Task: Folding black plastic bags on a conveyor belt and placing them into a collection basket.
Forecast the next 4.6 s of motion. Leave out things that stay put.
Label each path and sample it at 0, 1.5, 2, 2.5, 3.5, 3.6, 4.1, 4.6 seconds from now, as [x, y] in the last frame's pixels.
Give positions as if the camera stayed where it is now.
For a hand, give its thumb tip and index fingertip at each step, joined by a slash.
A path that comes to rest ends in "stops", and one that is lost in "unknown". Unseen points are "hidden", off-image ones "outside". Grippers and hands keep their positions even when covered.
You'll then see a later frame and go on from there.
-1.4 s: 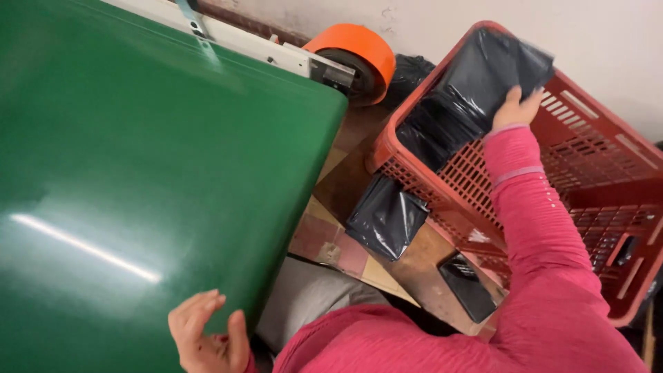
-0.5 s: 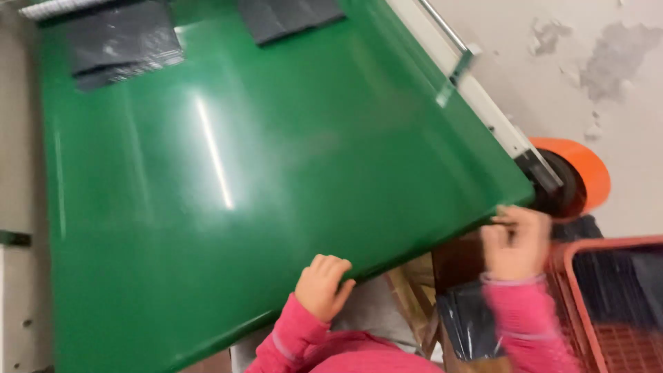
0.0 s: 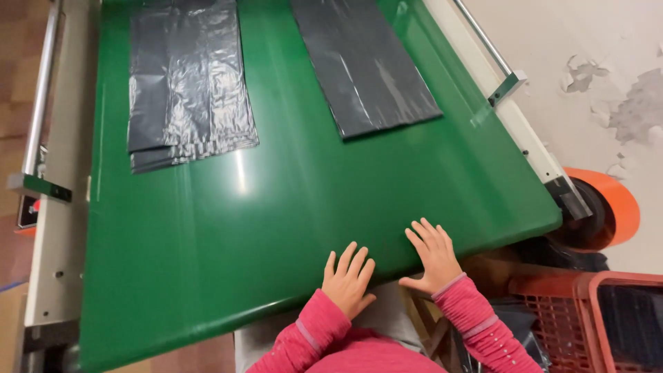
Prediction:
black plastic bag: [366, 62] [373, 174] [365, 153] [372, 186] [412, 214] [408, 220] [396, 209] [396, 209]
black plastic bag: [190, 83] [190, 83] [190, 83] [190, 83] [190, 83] [190, 83] [166, 246] [153, 256]
left hand: [372, 298]/[371, 260] [316, 145]/[306, 146] [381, 163]/[379, 154] [318, 192]/[312, 181] [372, 223]/[361, 208] [355, 252]/[344, 218] [116, 348]/[113, 344] outside
right hand: [399, 281]/[408, 230] [398, 124]/[402, 117] [394, 112]/[396, 102] [429, 203]/[423, 196] [425, 238]/[419, 230] [428, 243]/[438, 234] [229, 362]/[208, 329] [222, 361]/[198, 343]

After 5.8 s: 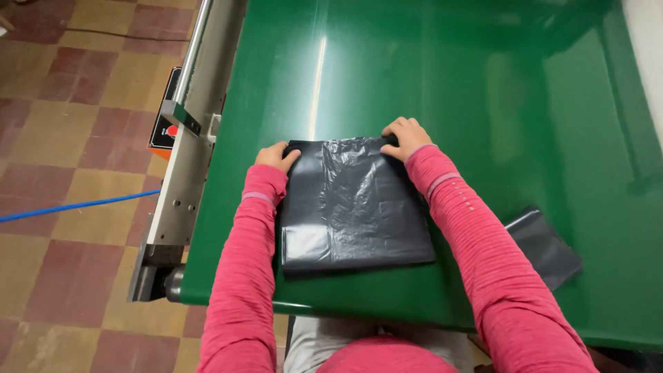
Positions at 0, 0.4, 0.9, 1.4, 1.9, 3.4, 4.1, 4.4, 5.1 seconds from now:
black plastic bag: [544, 249] [544, 249] [544, 249] [544, 249] [544, 249] [542, 256] outside outside outside
black plastic bag: [354, 204] [352, 209] [338, 233] [380, 230] [395, 216] [548, 226] outside outside outside
left hand: [297, 150]/[286, 143] [287, 183]/[317, 180] [298, 277]/[274, 244] [349, 216]/[355, 235] [381, 207]/[364, 202] [522, 212]/[519, 193] unknown
right hand: [383, 149]/[386, 135] [386, 167]/[386, 155] [388, 265]/[383, 257] [382, 280]/[378, 269] [401, 249]/[400, 245] [553, 242]/[632, 215] outside outside outside

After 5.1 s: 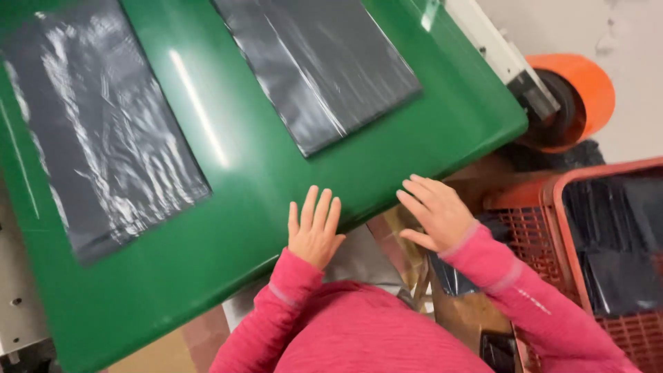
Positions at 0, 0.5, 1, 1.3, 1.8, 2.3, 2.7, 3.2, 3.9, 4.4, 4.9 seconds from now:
black plastic bag: [316, 60] [320, 140] [304, 113] [302, 115] [292, 101] [308, 121] [328, 132] [330, 133] [355, 150] [365, 144] [365, 144]
black plastic bag: [104, 124] [104, 124] [104, 124] [104, 124] [104, 124] [104, 124] [104, 124] [104, 124] [104, 124] [93, 263] [65, 280]
left hand: [342, 236]/[335, 199] [329, 251]/[335, 239] [234, 87]/[233, 90] [241, 99]/[229, 96] [320, 118]/[310, 94] [221, 131]/[260, 124] [318, 129]/[302, 102] [292, 187]/[283, 175] [328, 135]/[312, 139] [149, 276]/[100, 256] [154, 346]/[137, 326]
right hand: [408, 233]/[408, 192] [436, 217]/[418, 200] [332, 45]/[339, 34] [322, 55]/[331, 41] [318, 57]/[321, 41] [368, 121]/[362, 117] [302, 127]/[307, 94] [333, 170]/[332, 131] [377, 165]/[369, 157] [236, 305]/[203, 271] [205, 310]/[172, 305]

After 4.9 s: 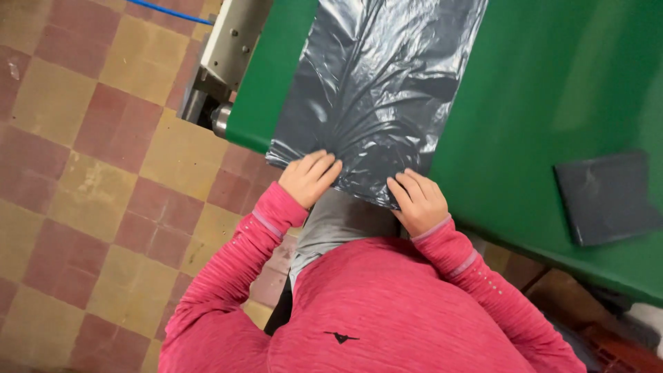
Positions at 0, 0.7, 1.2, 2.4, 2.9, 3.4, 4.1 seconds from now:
black plastic bag: [608, 199] [608, 199] [608, 199] [608, 199] [608, 199] [608, 199] [609, 237]
black plastic bag: [375, 91] [397, 116] [396, 117] [414, 134] [432, 141] [492, 160] [578, 198]
left hand: [327, 185]/[339, 162] [338, 108]/[341, 90] [366, 28]/[356, 7] [396, 170]/[394, 164] [442, 111]/[424, 112] [549, 170]/[555, 154] [656, 222]/[643, 194]
right hand: [394, 204]/[391, 179] [494, 143]/[500, 130] [450, 58]/[464, 34] [399, 180]/[390, 158] [473, 158]/[463, 148] [558, 198]/[599, 194] outside

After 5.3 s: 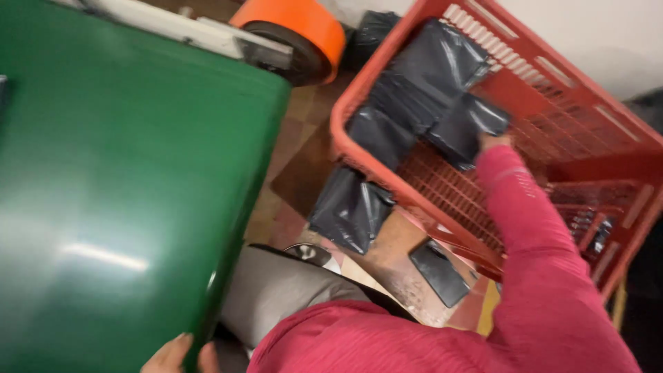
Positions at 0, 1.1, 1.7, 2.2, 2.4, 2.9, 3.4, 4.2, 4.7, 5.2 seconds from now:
black plastic bag: [468, 130] hidden hidden hidden hidden hidden hidden hidden hidden [378, 201]
black plastic bag: [468, 130] hidden hidden hidden hidden hidden hidden hidden hidden [378, 201]
black plastic bag: hidden [140, 322] [140, 238] [123, 241] [123, 245] [125, 265] [126, 282] [157, 276] [143, 276] [179, 256]
left hand: [211, 345]/[190, 342] outside [56, 295]/[49, 300] [98, 293]/[65, 285] [122, 305]/[74, 296] [45, 332]/[81, 290] [88, 299]/[46, 301] [73, 321]/[75, 317] [164, 359]/[153, 362] [132, 296]/[130, 301]
right hand: [483, 132]/[500, 130] [252, 268]/[231, 275] [85, 189]/[73, 175] [97, 191]/[83, 173] [98, 192]/[85, 176] [70, 230]/[55, 226] [103, 293]/[74, 279] [116, 235]/[103, 231] [181, 340]/[137, 328] [193, 258]/[188, 254]

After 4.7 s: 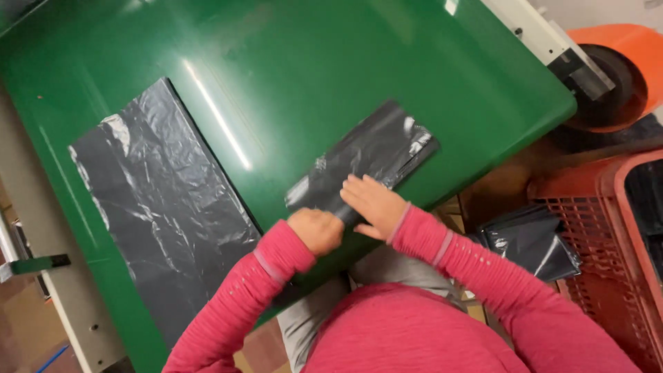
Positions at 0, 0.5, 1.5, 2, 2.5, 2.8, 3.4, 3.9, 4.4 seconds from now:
black plastic bag: [363, 164] [376, 170] [387, 156] stops
black plastic bag: [164, 207] [164, 207] [149, 285] [190, 300] [226, 213] [217, 206] [210, 252] [264, 218] [275, 208]
left hand: [337, 233]/[331, 229] [344, 171]/[334, 172] [247, 343]/[226, 327] [170, 369]/[162, 362] [148, 201]/[136, 202] [150, 215]/[171, 204] [197, 303]/[163, 290] [223, 222]/[243, 229] [253, 207]/[237, 206]
right hand: [360, 231]/[347, 196] [397, 181]/[390, 174] [275, 322]/[244, 313] [306, 264]/[296, 253] [228, 152]/[220, 133] [219, 150]/[212, 140] [279, 239]/[260, 233] [288, 251]/[285, 249] [299, 214]/[292, 205]

